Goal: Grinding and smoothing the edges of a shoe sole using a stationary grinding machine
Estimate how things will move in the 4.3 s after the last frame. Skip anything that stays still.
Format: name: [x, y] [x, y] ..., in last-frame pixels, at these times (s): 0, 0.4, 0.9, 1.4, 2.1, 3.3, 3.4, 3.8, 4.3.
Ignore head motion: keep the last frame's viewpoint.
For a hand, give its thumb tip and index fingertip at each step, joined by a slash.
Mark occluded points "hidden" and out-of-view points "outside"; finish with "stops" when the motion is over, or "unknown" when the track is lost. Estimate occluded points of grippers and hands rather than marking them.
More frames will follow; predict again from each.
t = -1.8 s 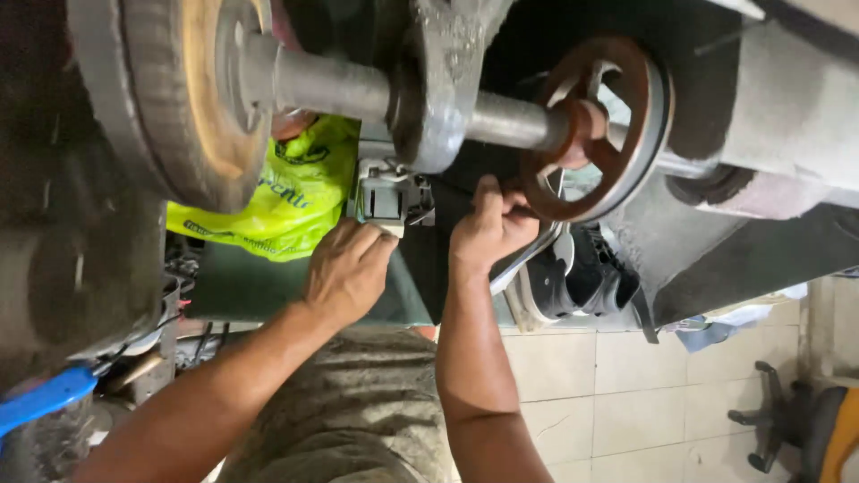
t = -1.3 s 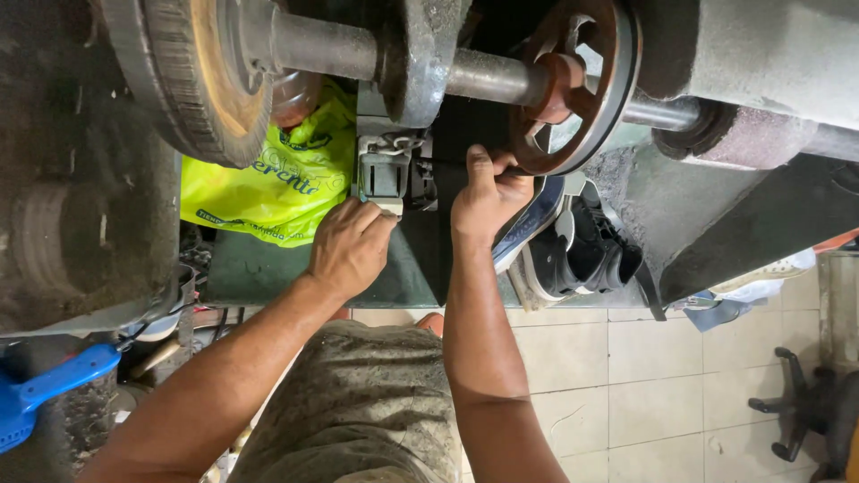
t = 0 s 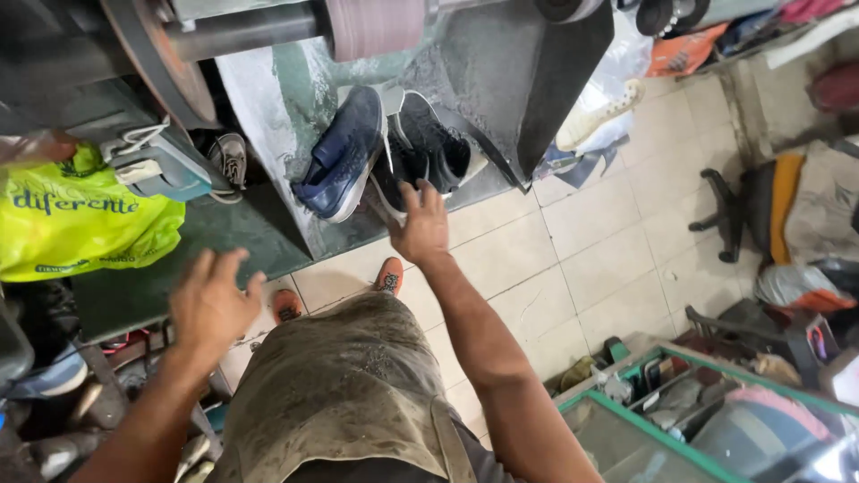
navy blue sneaker with white sole: [342, 154] [348, 148] [365, 182] [455, 235] [561, 167] [569, 124] [568, 125] [579, 125] [568, 116]
left hand: [258, 280]/[241, 253] [367, 224]/[348, 182] [370, 231]/[340, 177] [457, 324]/[432, 261] [593, 145]/[545, 82] [603, 42]/[551, 17] [597, 47]/[545, 21] [596, 50]/[548, 25] [588, 30]/[536, 13]
right hand: [391, 222]/[401, 184] [409, 255]/[402, 228] [496, 307]/[492, 292] [487, 233]/[500, 184] [601, 174]/[590, 103] [612, 83]/[593, 41] [614, 85]/[595, 42] [627, 84]/[603, 40] [607, 71]/[588, 33]

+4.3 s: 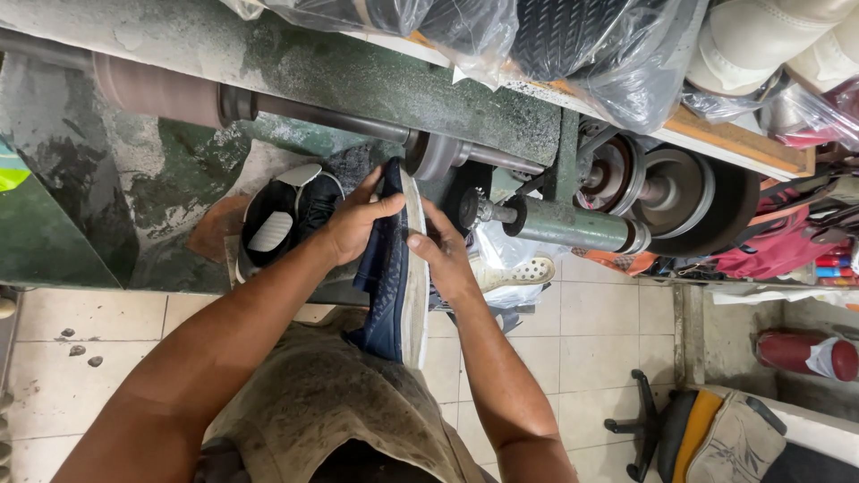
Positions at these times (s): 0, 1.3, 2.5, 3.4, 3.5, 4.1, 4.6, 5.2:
navy blue sneaker with white sole: [397, 263] [399, 260] [394, 276] [401, 271] [401, 266] [399, 283] [397, 272] [392, 275]
left hand: [410, 192]/[388, 157] [405, 179]/[396, 155] [374, 230]/[380, 221] [398, 202]/[388, 168] [392, 193]/[384, 168] [396, 206]/[386, 178] [393, 194]/[385, 172] [397, 194]/[388, 170]
right hand: [408, 237]/[418, 195] [419, 224]/[421, 190] [399, 321]/[410, 259] [433, 236]/[430, 197] [431, 229]/[428, 195] [431, 246]/[430, 206] [427, 232]/[423, 197] [428, 236]/[425, 198]

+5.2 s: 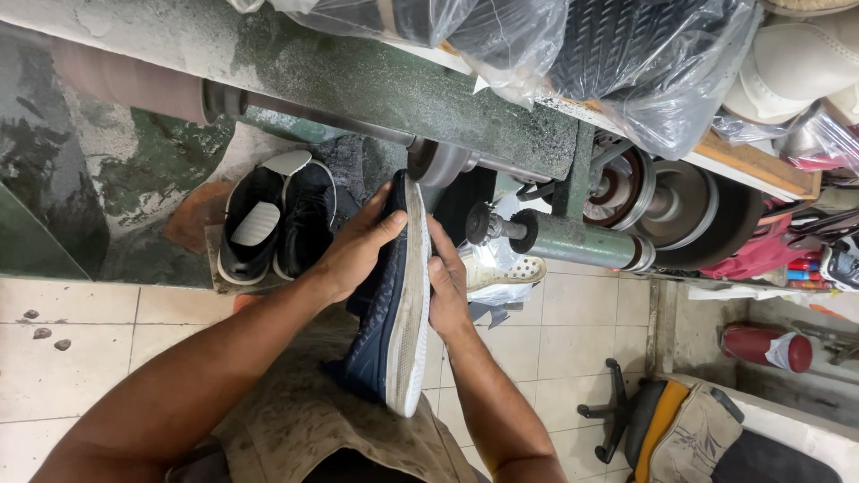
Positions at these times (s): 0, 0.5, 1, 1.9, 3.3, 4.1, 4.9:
navy blue sneaker with white sole: [395, 293] [399, 273] [402, 293] [398, 265] [393, 268] [395, 281] [396, 292]
left hand: [404, 207]/[392, 176] [404, 180]/[399, 165] [409, 198]/[402, 177] [409, 173]/[403, 168] [403, 172]/[395, 165] [401, 182]/[395, 175] [404, 193]/[399, 179]
right hand: [436, 256]/[431, 211] [429, 220]/[420, 193] [436, 243]/[426, 208] [430, 207]/[419, 190] [426, 211]/[414, 191] [429, 220]/[413, 202] [436, 234]/[423, 207]

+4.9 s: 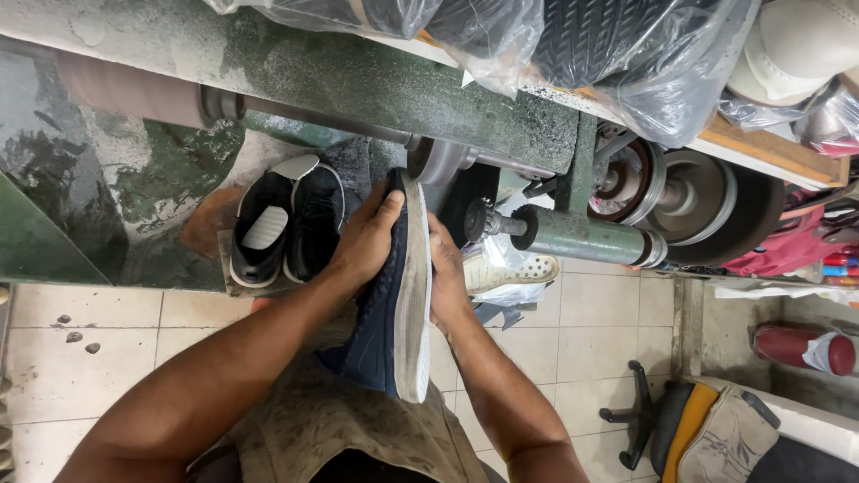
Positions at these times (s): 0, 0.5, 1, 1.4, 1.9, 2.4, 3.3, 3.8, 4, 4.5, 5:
navy blue sneaker with white sole: [396, 288] [394, 260] [392, 239] [393, 238] [403, 292] [398, 294] [392, 241] [381, 235] [371, 246] [364, 274] [378, 254]
left hand: [401, 188]/[398, 175] [389, 164]/[388, 164] [392, 163]/[383, 157] [384, 160]/[383, 153] [404, 193]/[398, 188] [407, 189]/[398, 182] [380, 151]/[380, 155] [366, 160]/[354, 167] [352, 175]/[345, 187] [388, 250]/[389, 217] [405, 216]/[406, 193]
right hand: [434, 229]/[422, 203] [422, 199]/[408, 190] [417, 183]/[404, 193] [411, 188]/[398, 200] [437, 229]/[425, 208] [436, 233]/[423, 211] [415, 191]/[403, 199] [413, 192]/[406, 201] [371, 349]/[408, 246] [349, 339]/[396, 294] [365, 312]/[413, 261]

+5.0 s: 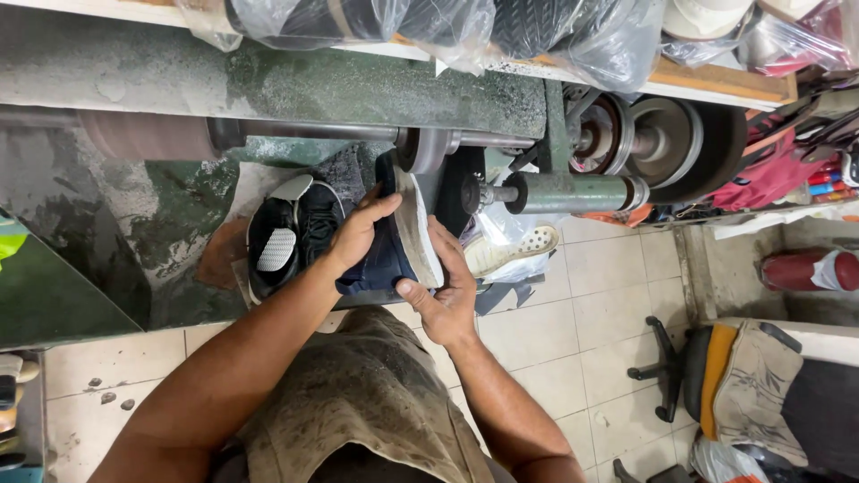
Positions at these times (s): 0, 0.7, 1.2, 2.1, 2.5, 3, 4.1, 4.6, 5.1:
navy blue sneaker with white sole: [397, 231] [396, 215] [394, 213] [396, 222] [395, 216] stops
left hand: [415, 192]/[410, 175] [404, 178]/[398, 161] [396, 180]/[388, 162] [403, 187]/[394, 174] [392, 183]/[384, 170] [397, 179]/[385, 164] [393, 165]/[373, 161] [403, 178]/[380, 167] [402, 173]/[379, 164]
right hand: [398, 281]/[431, 228] [400, 263]/[428, 208] [401, 261]/[427, 205] [403, 280]/[431, 216] [404, 267]/[427, 208] [407, 261]/[426, 204] [411, 244]/[423, 193] [418, 264]/[430, 203] [415, 257]/[429, 199]

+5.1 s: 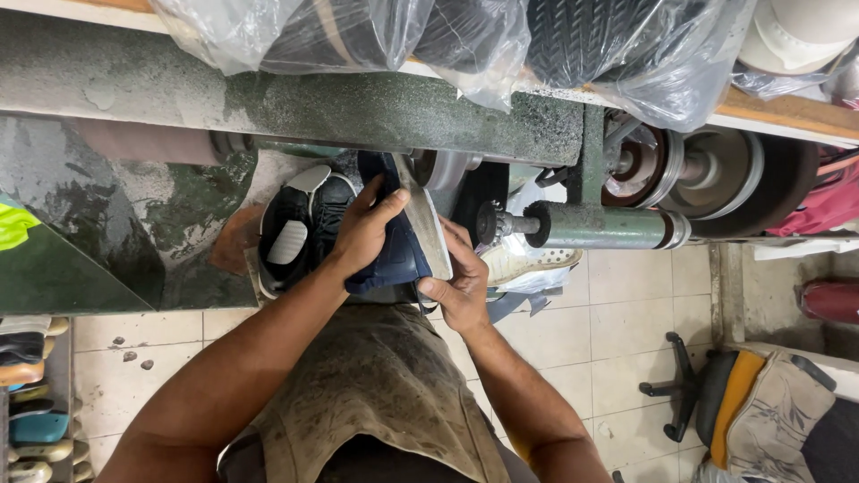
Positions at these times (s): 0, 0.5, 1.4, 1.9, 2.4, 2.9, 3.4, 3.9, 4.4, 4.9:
navy blue sneaker with white sole: [404, 228] [404, 221] [404, 227] [406, 222] [405, 218] [406, 286] [339, 293] [356, 285] [400, 226] [410, 216]
left hand: [413, 188]/[391, 172] [415, 176]/[393, 170] [412, 186]/[391, 173] [411, 175]/[393, 170] [408, 164]/[395, 168] [429, 277]/[404, 275] [345, 280]/[341, 295] [376, 357]/[352, 261] [396, 287]/[400, 202] [407, 272]/[407, 190]
right hand: [417, 286]/[439, 222] [417, 265]/[434, 212] [417, 282]/[439, 219] [420, 264]/[436, 213] [417, 254]/[431, 208] [422, 319]/[435, 278] [343, 310]/[355, 275] [357, 349]/[382, 293] [402, 293]/[422, 235] [418, 283]/[435, 223]

